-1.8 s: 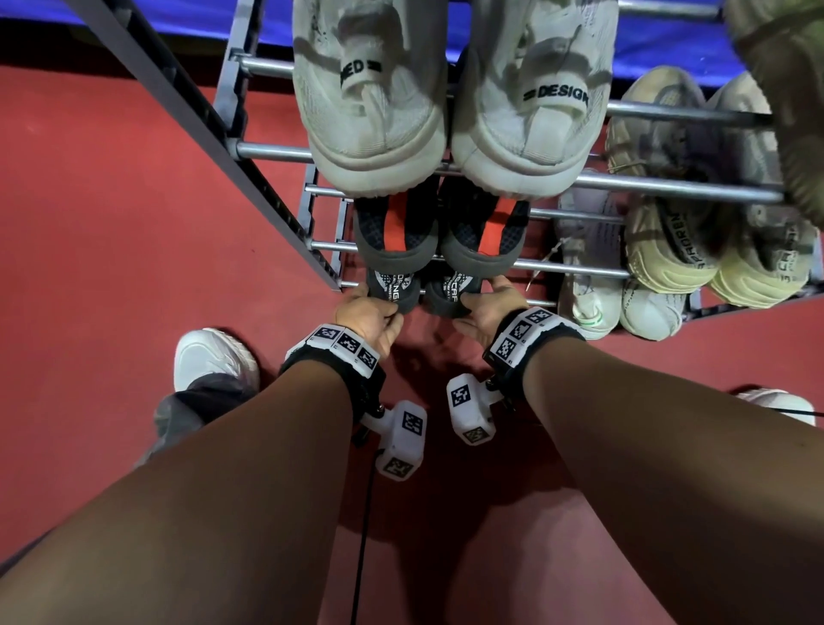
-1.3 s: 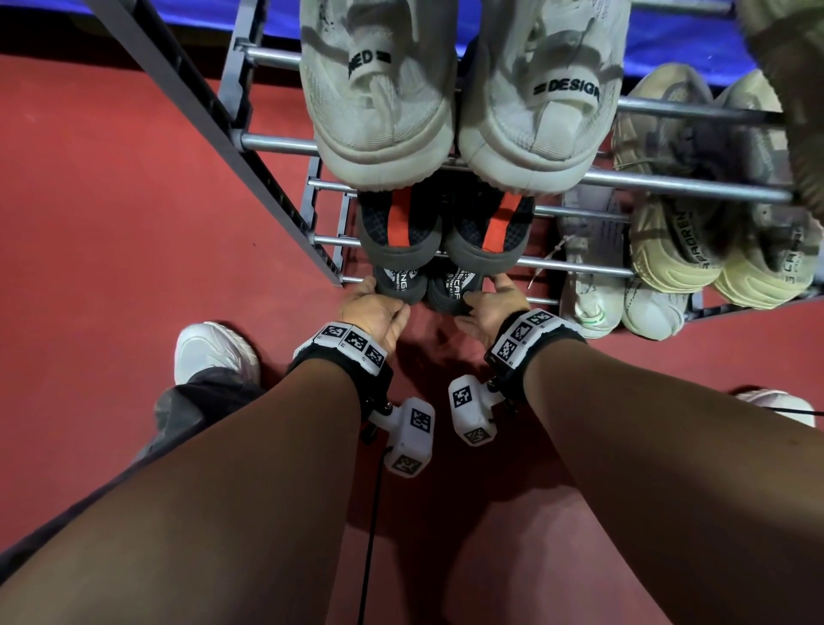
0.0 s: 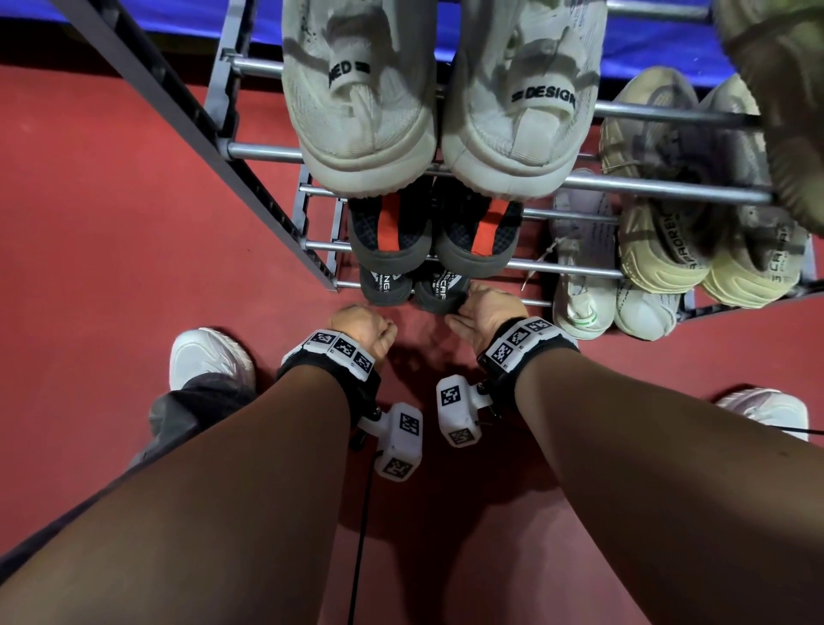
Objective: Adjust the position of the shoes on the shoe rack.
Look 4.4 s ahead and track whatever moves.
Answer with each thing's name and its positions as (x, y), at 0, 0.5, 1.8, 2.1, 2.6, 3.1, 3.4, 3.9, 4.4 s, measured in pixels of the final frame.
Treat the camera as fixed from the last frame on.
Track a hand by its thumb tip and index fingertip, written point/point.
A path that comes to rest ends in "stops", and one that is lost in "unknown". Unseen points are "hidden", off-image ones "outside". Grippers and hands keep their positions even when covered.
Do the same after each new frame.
white sneaker with green heel mark: (646, 311) (646, 311) (678, 316) (733, 346) outside hidden hidden hidden outside
right hand: (464, 306)/(463, 298) (483, 320)/(476, 314) (682, 333)/(664, 337) (801, 386)/(766, 374) outside unknown

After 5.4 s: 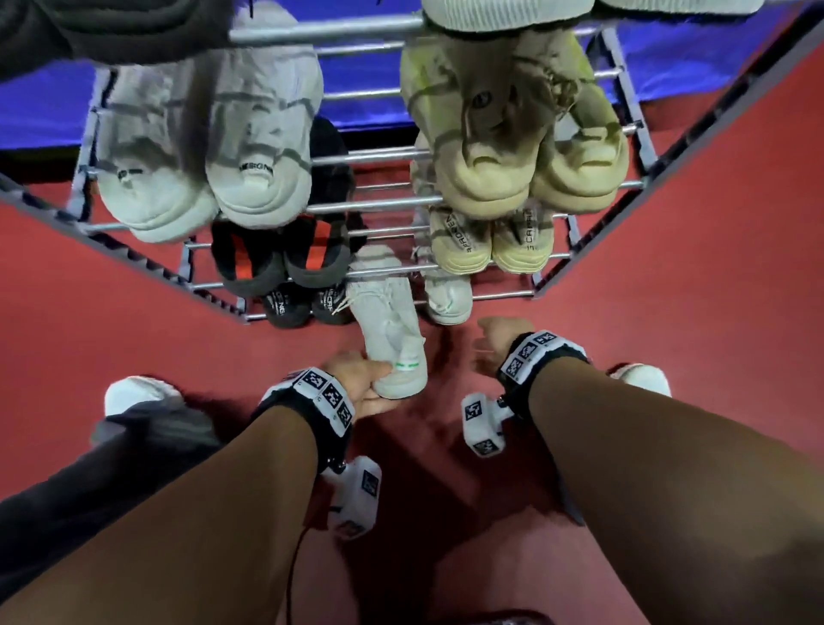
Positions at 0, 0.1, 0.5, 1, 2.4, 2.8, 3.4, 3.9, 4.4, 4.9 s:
white sneaker with green heel mark: (388, 320) (383, 311) (377, 308) (414, 291) (447, 297) (448, 296) (453, 295) (457, 292) stops
white sneaker with green heel mark: (445, 291) (445, 291) (443, 294) (515, 293) (506, 292) stops
left hand: (395, 368)/(395, 364) (391, 356)/(390, 353) (377, 350)/(374, 347) (415, 329)/(413, 328) (434, 307)/(425, 308) (446, 301)/(437, 305) (450, 304)/(438, 292) (452, 298)/(437, 283) (448, 304)/(443, 289) (453, 312)/(446, 300)

